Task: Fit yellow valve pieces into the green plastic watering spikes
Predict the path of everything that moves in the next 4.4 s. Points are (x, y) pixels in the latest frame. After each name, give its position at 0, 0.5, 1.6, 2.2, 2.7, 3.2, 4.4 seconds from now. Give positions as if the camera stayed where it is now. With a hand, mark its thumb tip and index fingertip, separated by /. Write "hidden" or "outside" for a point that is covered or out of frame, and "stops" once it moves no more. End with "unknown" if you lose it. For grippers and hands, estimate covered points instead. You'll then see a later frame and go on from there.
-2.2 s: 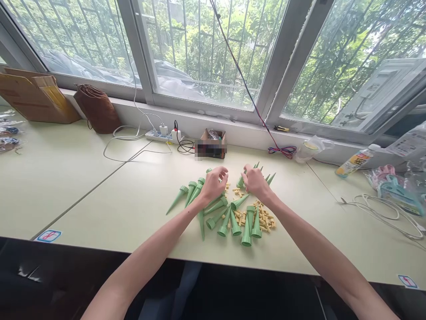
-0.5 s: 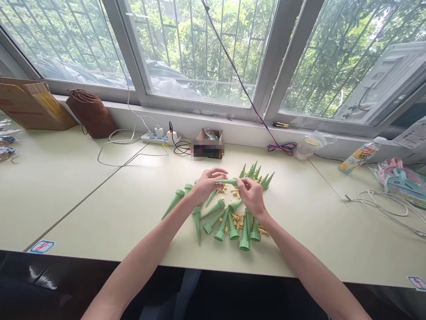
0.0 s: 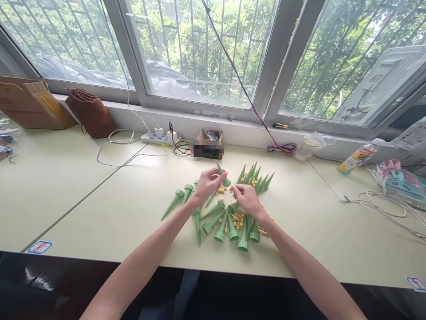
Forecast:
right hand: (231, 185)/(230, 195) (233, 186)/(234, 181) (236, 182)/(233, 184) (239, 193)/(234, 192) (239, 192)/(231, 191) (236, 193)/(232, 193) (237, 185)/(232, 186)

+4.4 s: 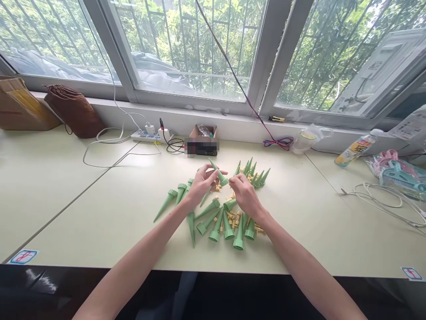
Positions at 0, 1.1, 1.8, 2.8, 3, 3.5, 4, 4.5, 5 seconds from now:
green plastic watering spike: (220, 175) (221, 175) (222, 176) (229, 176) (229, 176) (229, 175) (229, 174) (227, 173) (231, 179)
left hand: (221, 171)/(219, 172) (226, 177)/(224, 167) (225, 175)/(222, 176) (228, 179)/(230, 181) (228, 180)/(231, 182) (231, 186)/(232, 180) (233, 187)/(230, 180) (231, 184)/(228, 179) (233, 189)/(232, 182)
right hand: (233, 183)/(227, 184) (231, 187)/(225, 184) (234, 185)/(229, 183) (238, 184)/(233, 181) (238, 184)/(232, 181) (239, 183)/(234, 180) (238, 183)/(235, 181) (233, 184)/(233, 180) (238, 181)/(236, 191)

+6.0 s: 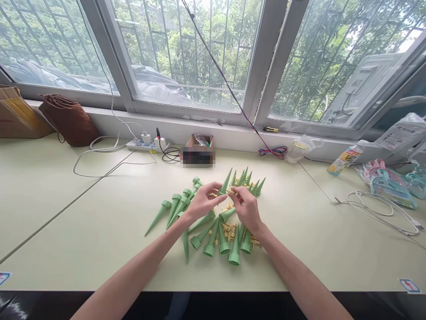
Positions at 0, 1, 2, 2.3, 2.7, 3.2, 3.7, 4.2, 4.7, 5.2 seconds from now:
green plastic watering spike: (226, 184) (224, 184) (229, 191) (224, 182) (225, 183) (227, 188) (224, 183) (226, 184) (231, 192) (226, 185)
right hand: (232, 194)/(228, 190) (231, 195)/(229, 190) (236, 191)/(237, 203) (231, 194)/(230, 187) (233, 193)/(230, 189) (232, 193)/(232, 203) (229, 196)/(230, 189) (231, 195)/(229, 192) (234, 190)/(234, 202) (231, 194)/(230, 192)

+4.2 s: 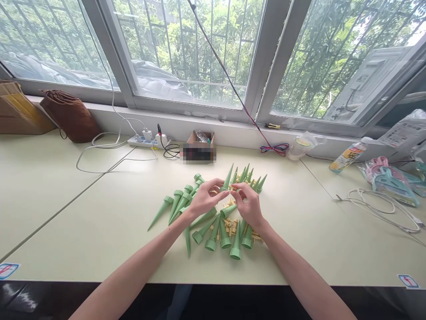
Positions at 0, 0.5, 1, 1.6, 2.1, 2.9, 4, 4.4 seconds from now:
green plastic watering spike: (227, 180) (232, 188) (227, 181) (228, 183) (226, 181) (230, 185) (229, 184) (225, 180)
right hand: (232, 191)/(231, 188) (235, 186)/(236, 198) (232, 190)/(231, 188) (233, 187)/(234, 198) (232, 191)/(230, 188) (236, 188)/(234, 194) (234, 189)/(233, 198) (231, 192)/(230, 186)

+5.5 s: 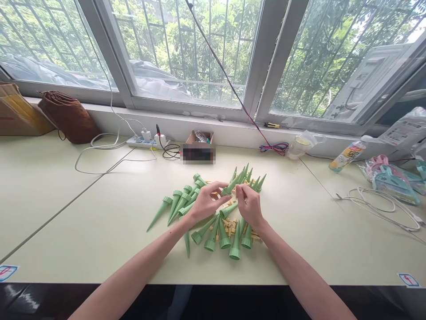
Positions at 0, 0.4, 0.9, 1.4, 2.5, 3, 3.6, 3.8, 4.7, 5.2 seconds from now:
left hand: (232, 196)/(231, 188) (230, 191)/(227, 190) (230, 195)/(230, 186) (228, 189)/(227, 190) (228, 188)/(227, 189) (229, 189)/(226, 191) (227, 188)/(227, 190) (228, 191)/(229, 186) (229, 190)/(230, 190) (232, 197)/(235, 188)
right hand: (238, 187)/(236, 196) (232, 191)/(231, 187) (235, 190)/(234, 199) (232, 192)/(231, 188) (233, 191)/(233, 184) (232, 191)/(230, 187) (233, 191)/(229, 189) (233, 190)/(231, 195) (233, 190)/(231, 192) (236, 185)/(239, 197)

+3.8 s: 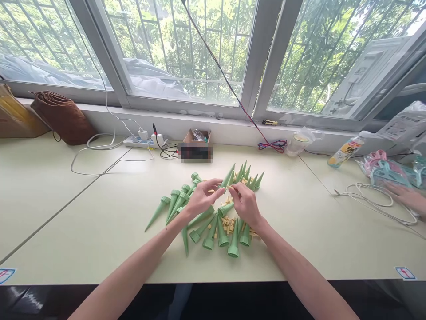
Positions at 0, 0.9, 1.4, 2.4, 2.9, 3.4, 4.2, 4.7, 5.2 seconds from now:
right hand: (231, 189)/(229, 193) (231, 189)/(229, 191) (234, 184)/(237, 195) (231, 187)/(232, 195) (231, 185)/(231, 191) (231, 189)/(231, 192) (234, 183)/(234, 190) (230, 190)/(227, 189) (231, 186)/(233, 198)

